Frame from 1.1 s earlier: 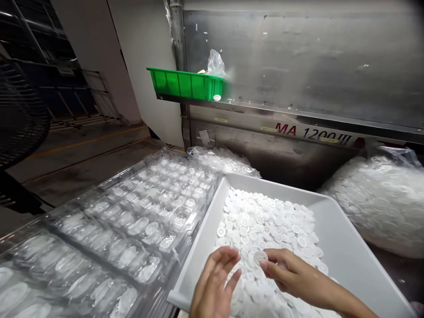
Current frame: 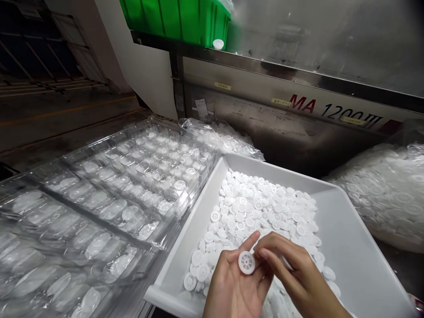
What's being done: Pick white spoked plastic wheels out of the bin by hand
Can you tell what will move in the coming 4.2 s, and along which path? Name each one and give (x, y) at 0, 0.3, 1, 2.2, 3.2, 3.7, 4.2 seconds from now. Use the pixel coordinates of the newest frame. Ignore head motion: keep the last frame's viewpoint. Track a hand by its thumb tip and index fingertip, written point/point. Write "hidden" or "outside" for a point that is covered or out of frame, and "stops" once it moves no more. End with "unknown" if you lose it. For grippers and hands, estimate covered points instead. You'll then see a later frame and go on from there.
white spoked plastic wheel: (246, 262) (247, 260) (249, 263) (247, 263) (237, 253) (236, 252) (239, 253)
white spoked plastic wheel: hidden (268, 251) (264, 257) (257, 244) (242, 235) (241, 234) (245, 236)
white spoked plastic wheel: hidden hidden hidden (272, 249) (259, 236) (259, 235) (261, 241)
left hand: (241, 245)/(256, 234) (246, 244)/(262, 232) (248, 248)/(260, 237) (248, 255)/(259, 231) (237, 242)/(244, 224) (235, 238)/(243, 223) (239, 242)/(244, 223)
right hand: (263, 252)/(257, 265) (263, 241)/(253, 245) (273, 236)/(262, 232) (262, 257)/(266, 246) (257, 280)/(246, 258) (277, 252)/(270, 233) (267, 252)/(261, 238)

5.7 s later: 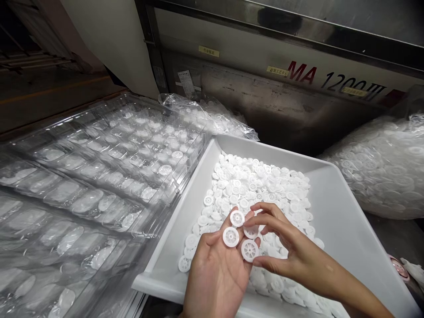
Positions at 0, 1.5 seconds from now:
left hand: (223, 223)/(234, 201) (221, 230)/(231, 212)
right hand: (257, 265)/(248, 232) (268, 218)/(261, 197)

